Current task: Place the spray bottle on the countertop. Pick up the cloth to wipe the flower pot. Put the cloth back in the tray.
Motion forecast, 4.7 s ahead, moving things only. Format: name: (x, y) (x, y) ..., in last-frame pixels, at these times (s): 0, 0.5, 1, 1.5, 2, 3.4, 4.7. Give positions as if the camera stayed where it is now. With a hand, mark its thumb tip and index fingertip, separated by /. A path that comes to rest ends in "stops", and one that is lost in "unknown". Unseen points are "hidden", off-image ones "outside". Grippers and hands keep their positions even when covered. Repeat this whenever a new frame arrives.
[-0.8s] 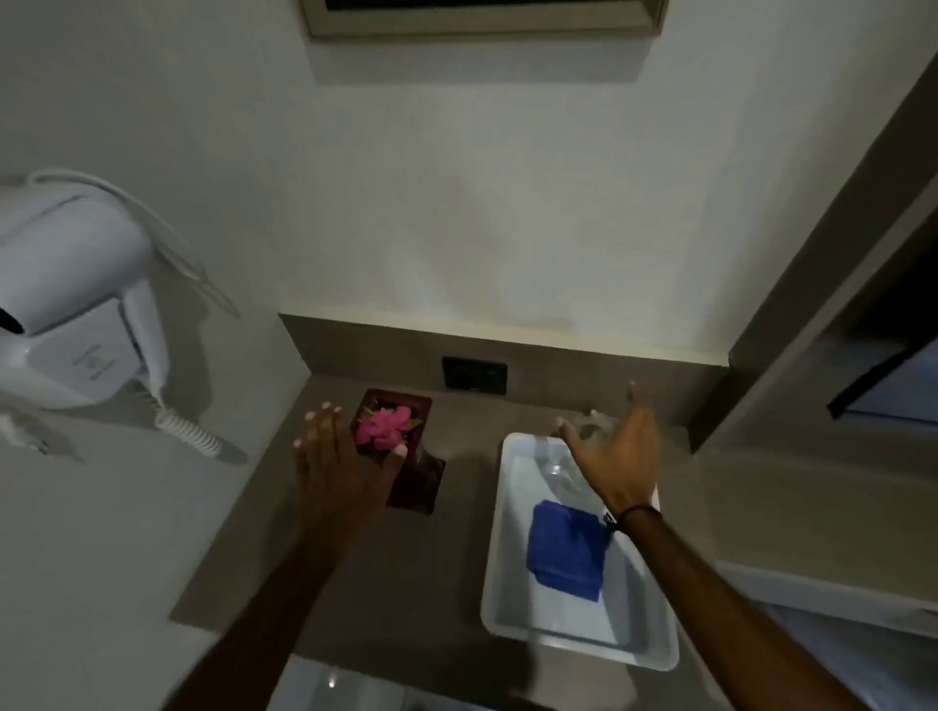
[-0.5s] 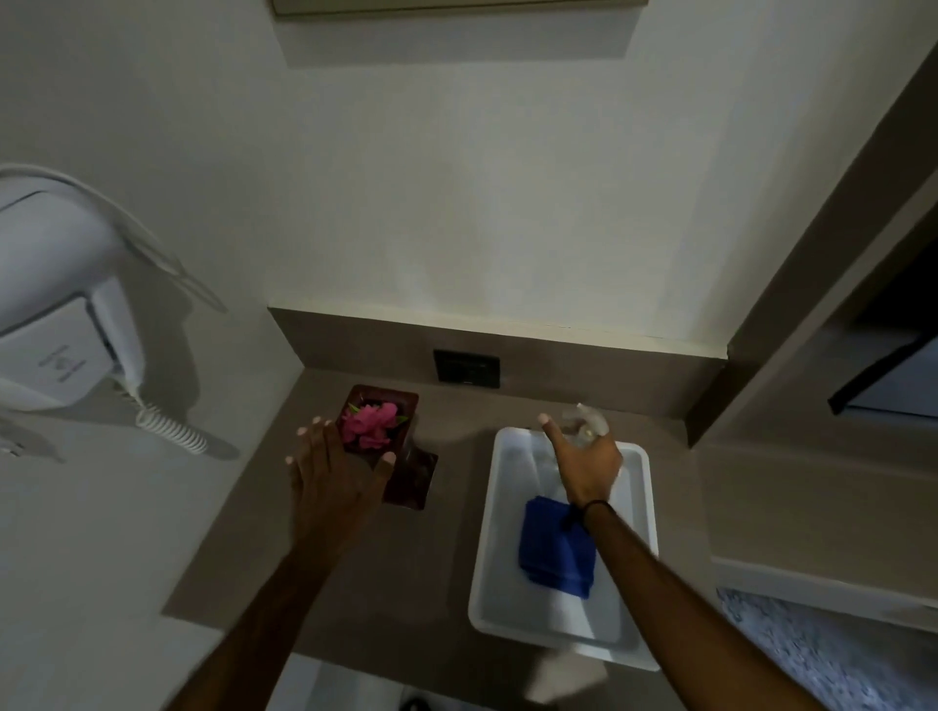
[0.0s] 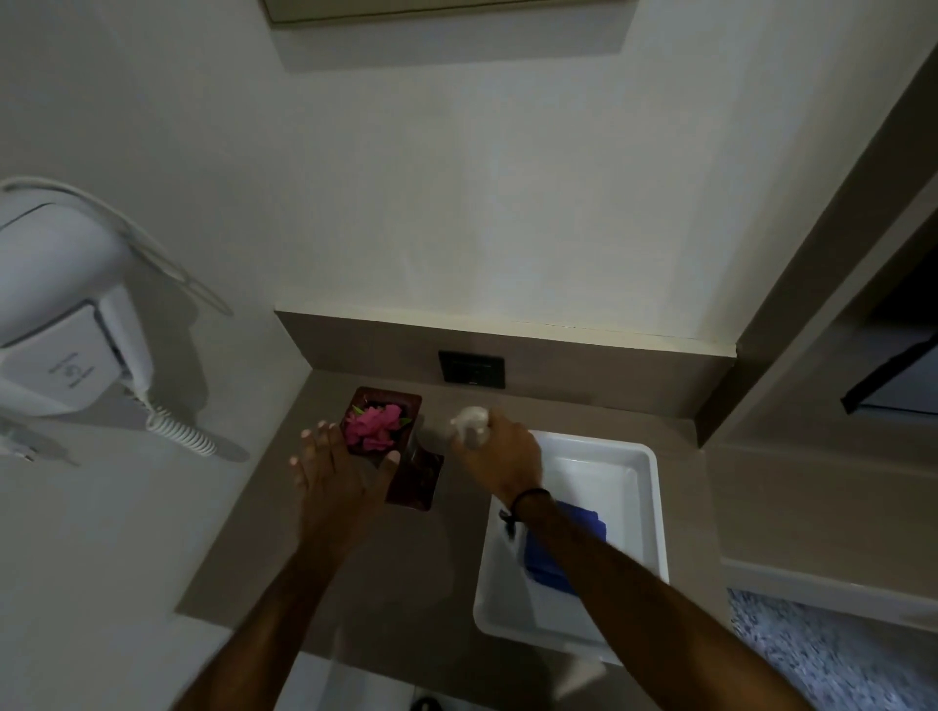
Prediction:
clear spray bottle: (475, 444) (575, 421) (611, 443) stops
blue cloth: (560, 547) (560, 547) (560, 547) (554, 549) (426, 434) (434, 458) (438, 452)
right hand: (455, 429)/(476, 426) (545, 400)/(567, 393) (572, 463)/(618, 450) (546, 537)/(578, 530) (415, 455)/(422, 429) (421, 485)/(432, 459) (459, 448)/(453, 431)

